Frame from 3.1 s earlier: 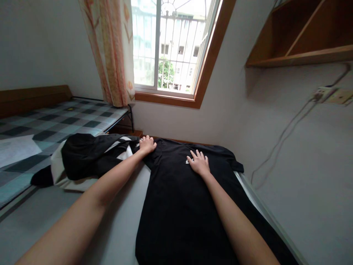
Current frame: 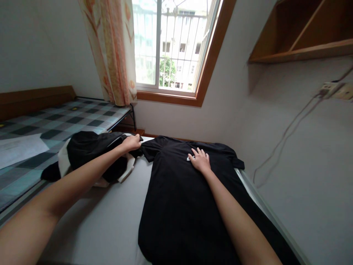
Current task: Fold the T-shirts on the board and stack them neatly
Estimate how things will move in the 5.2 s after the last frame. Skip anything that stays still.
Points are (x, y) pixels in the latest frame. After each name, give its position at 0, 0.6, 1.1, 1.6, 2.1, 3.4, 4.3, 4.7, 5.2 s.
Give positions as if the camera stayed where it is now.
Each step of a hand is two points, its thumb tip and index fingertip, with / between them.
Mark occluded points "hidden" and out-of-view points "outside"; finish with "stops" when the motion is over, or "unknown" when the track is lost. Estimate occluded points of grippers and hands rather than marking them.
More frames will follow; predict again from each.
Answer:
black T-shirt with small white logo: (192, 201) (191, 201) (192, 201) (192, 202) (192, 202) (195, 202) (196, 187) (197, 185) (196, 174)
flat white T-shirt: hidden hidden hidden hidden hidden (148, 263) (154, 229) (154, 228) (157, 202)
left hand: (140, 143)/(139, 142) (141, 145)/(140, 145) (144, 145)/(140, 144) (146, 145)/(145, 146) (144, 149)/(142, 146) (169, 160)/(168, 151) (173, 159)/(173, 156) (153, 202)/(161, 191) (152, 183)/(166, 174)

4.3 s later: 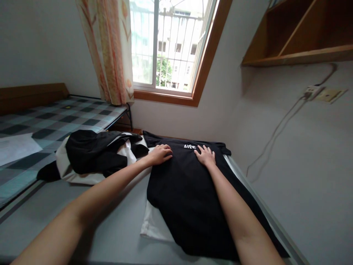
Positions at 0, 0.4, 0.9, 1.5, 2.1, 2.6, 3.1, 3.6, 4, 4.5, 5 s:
black T-shirt with small white logo: (194, 184) (196, 182) (195, 171) (195, 173) (195, 174) (195, 173) (190, 173) stops
flat white T-shirt: (155, 225) (155, 224) (159, 198) (159, 202) (159, 202) (159, 202) hidden hidden hidden hidden hidden
left hand: (172, 157)/(172, 155) (154, 198)/(162, 188) (153, 181)/(166, 172) (161, 182)/(169, 172) (164, 180)/(164, 180) (161, 192)/(166, 194) (160, 204)/(162, 204) (165, 186)/(172, 174) stops
right hand: (196, 150)/(199, 147) (190, 159)/(194, 154) unknown

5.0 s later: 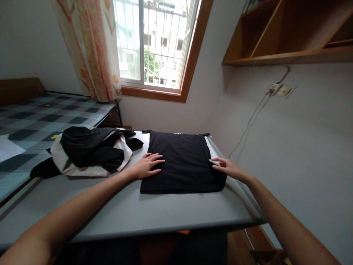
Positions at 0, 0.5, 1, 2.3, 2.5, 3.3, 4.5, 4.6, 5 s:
black T-shirt with small white logo: (181, 160) (180, 159) (182, 160) (183, 174) (183, 182) (185, 186) (179, 185) stops
black Nike T-shirt: (93, 146) (93, 146) (93, 146) (93, 146) (93, 146) (93, 146) (92, 148) (92, 148) (105, 140)
left hand: (161, 171)/(165, 162) (161, 171)/(165, 162) (161, 171)/(165, 162) (171, 168)/(171, 156) (173, 175)/(171, 161) (166, 158)/(164, 149) (117, 131)/(114, 130) (114, 133)/(113, 132) (107, 112)/(108, 108)
right hand: (212, 166)/(210, 163) (218, 169)/(229, 174) (233, 184)/(246, 191) (196, 160)/(198, 153) (198, 164)/(200, 157) (192, 156)/(195, 150) stops

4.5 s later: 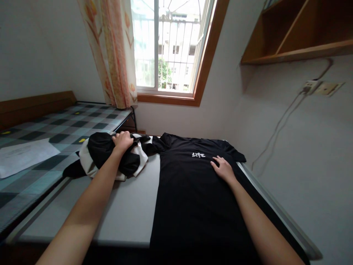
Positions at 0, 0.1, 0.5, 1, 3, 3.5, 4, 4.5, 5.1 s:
black Nike T-shirt: (112, 153) (112, 153) (123, 146) (157, 162) (188, 158) (205, 162) (215, 153) (210, 155) (199, 160)
left hand: (133, 137)/(131, 136) (131, 138)/(130, 138) (126, 119)/(127, 115) (157, 143)/(160, 139) (191, 160)/(170, 134) (184, 187)/(185, 172) (176, 142)/(177, 134) (162, 135)/(166, 132) (158, 141)/(159, 135)
right hand: (211, 162)/(212, 158) (211, 162)/(212, 158) (211, 162)/(213, 158) (175, 152)/(176, 146) unknown

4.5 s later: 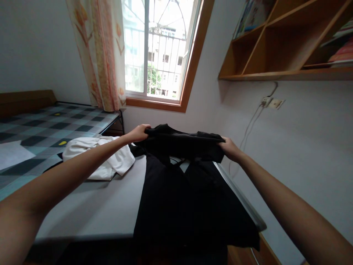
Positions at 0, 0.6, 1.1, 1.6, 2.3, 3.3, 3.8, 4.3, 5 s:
black Nike T-shirt: (185, 151) (178, 157) (184, 130) (186, 186) (175, 195) (175, 197) (185, 179) (181, 192) (178, 191)
left hand: (148, 137)/(152, 134) (144, 142)/(145, 137) (154, 110)/(155, 107) (154, 127)/(156, 124) (148, 141)/(148, 141) (152, 145)/(153, 145) (150, 113)/(151, 108) (154, 148)/(156, 145) (140, 145)/(144, 145)
right hand: (212, 142)/(210, 142) (196, 157)/(195, 153) (221, 118)/(223, 116) (221, 131)/(220, 131) (198, 149)/(196, 150) (204, 152)/(204, 149) (248, 123)/(251, 117) unknown

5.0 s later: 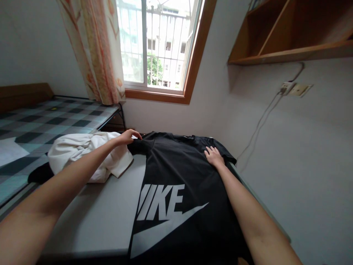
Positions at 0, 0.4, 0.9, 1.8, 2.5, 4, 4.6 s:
left hand: (138, 142)/(143, 141) (136, 135)/(137, 131) (164, 166)/(167, 158) (161, 162)/(163, 156) (161, 162)/(162, 155) (158, 159)/(161, 154) (157, 159)/(160, 154)
right hand: (205, 150)/(206, 147) (205, 150)/(206, 147) (217, 149)/(221, 150) (195, 149)/(197, 147) (196, 157)/(201, 152) (190, 155)/(190, 151) (190, 157)/(191, 152)

